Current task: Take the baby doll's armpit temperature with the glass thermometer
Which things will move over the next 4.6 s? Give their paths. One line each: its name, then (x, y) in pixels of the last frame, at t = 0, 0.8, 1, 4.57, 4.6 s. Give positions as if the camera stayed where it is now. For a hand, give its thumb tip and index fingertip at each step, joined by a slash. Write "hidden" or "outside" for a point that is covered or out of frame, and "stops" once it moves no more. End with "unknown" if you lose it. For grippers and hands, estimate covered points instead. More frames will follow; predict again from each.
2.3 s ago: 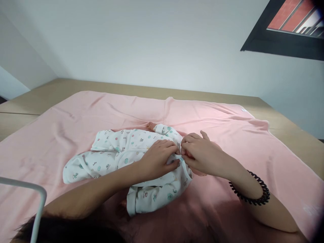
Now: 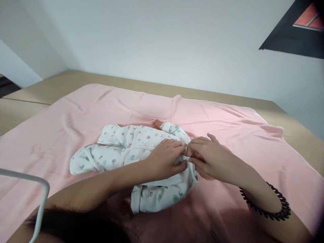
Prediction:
right hand: (192, 157)/(192, 160) (193, 154)/(193, 160) (192, 155)/(193, 160) (191, 147)/(189, 143) (191, 145)/(189, 140)

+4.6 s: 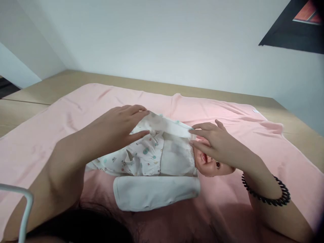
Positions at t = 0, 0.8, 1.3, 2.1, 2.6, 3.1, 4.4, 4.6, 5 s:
glass thermometer with blue end: hidden hidden (179, 134) (179, 133) (193, 123) (282, 52) (202, 90) (195, 102) (195, 106)
left hand: (151, 128)/(152, 113) (161, 130)/(160, 122) (171, 147)/(175, 140) (171, 149)/(174, 141) (171, 146)/(172, 140) (172, 145)/(172, 140) (159, 107)/(160, 104) (156, 104)/(156, 99) (155, 101)/(153, 96)
right hand: (191, 142)/(188, 138) (192, 132)/(186, 128) (186, 144)/(183, 139) (186, 141)/(185, 138) (208, 118)/(208, 119) (287, 76)/(266, 78) (209, 92)/(208, 97) (201, 101)/(200, 101) (203, 102)/(203, 102)

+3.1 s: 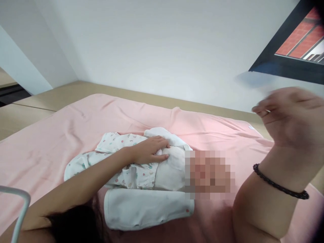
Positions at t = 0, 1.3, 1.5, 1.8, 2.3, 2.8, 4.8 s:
glass thermometer with blue end: (259, 84) (199, 106) (193, 117) (194, 120) (230, 99) hidden (222, 107)
left hand: (169, 158)/(169, 153) (159, 119)/(160, 117) (156, 116)/(156, 111) (155, 113)/(154, 108) (144, 102)/(142, 96) unknown
right hand: (265, 103)/(250, 102) (206, 109)/(204, 113) (199, 116)/(198, 116) (201, 117)/(201, 116) (237, 102)/(233, 106) unknown

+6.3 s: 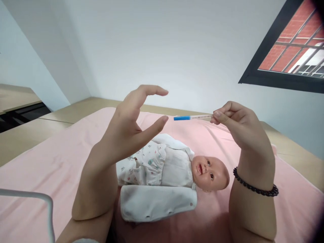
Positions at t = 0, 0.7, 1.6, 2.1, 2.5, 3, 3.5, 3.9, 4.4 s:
glass thermometer with blue end: (193, 117) (184, 119) (180, 113) outside (288, 89) (236, 90) (195, 139) (199, 144) (196, 144)
left hand: (167, 117)/(170, 96) (166, 121)/(175, 117) (165, 113)/(169, 111) (157, 109)/(158, 83) (157, 106)/(158, 89) (158, 108)/(158, 106) (162, 133)/(156, 135) (163, 135)/(158, 134) (165, 126)/(165, 128)
right hand: (213, 114)/(217, 119) (207, 116)/(213, 124) (207, 119)/(206, 116) (275, 93)/(257, 102) (239, 106)/(234, 109) (235, 106)/(233, 110) (203, 135)/(203, 136) (204, 143)/(205, 143) (200, 149)/(194, 139)

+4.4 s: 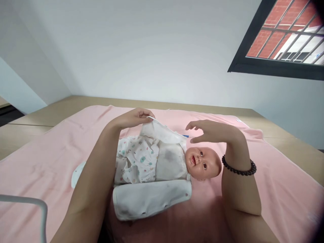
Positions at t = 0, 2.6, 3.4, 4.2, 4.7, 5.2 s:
left hand: (155, 121)/(155, 123) (153, 179)/(143, 170) (133, 155)/(137, 157) (134, 149)/(141, 150) (157, 148)/(158, 147) (176, 172)/(182, 163)
right hand: (192, 141)/(186, 131) (168, 160)/(168, 168) (185, 157)/(187, 161) (188, 153)/(186, 153) (189, 156)/(185, 159) (186, 166)/(180, 165)

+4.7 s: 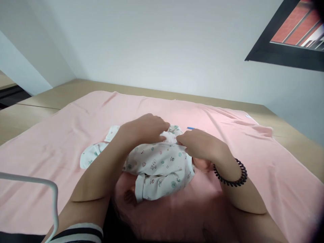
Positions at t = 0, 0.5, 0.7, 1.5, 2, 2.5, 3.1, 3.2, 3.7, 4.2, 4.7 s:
left hand: (164, 138)/(165, 138) (182, 163)/(187, 155) (183, 167)/(189, 157) (183, 164)/(188, 155) (182, 161)/(187, 157) (181, 163)/(186, 157) (182, 160)/(186, 157) (182, 159)/(186, 157) (177, 155)/(185, 157) (176, 152)/(184, 157) (176, 155)/(186, 157)
right hand: (195, 148)/(191, 151) (191, 158)/(186, 156) (191, 163)/(187, 162) (190, 159)/(190, 163) (191, 157)/(190, 159) (190, 157)/(189, 158) (191, 158)/(188, 158) (190, 158)/(187, 158) (190, 159)/(188, 160) (191, 161)/(188, 161) (191, 158)/(189, 162)

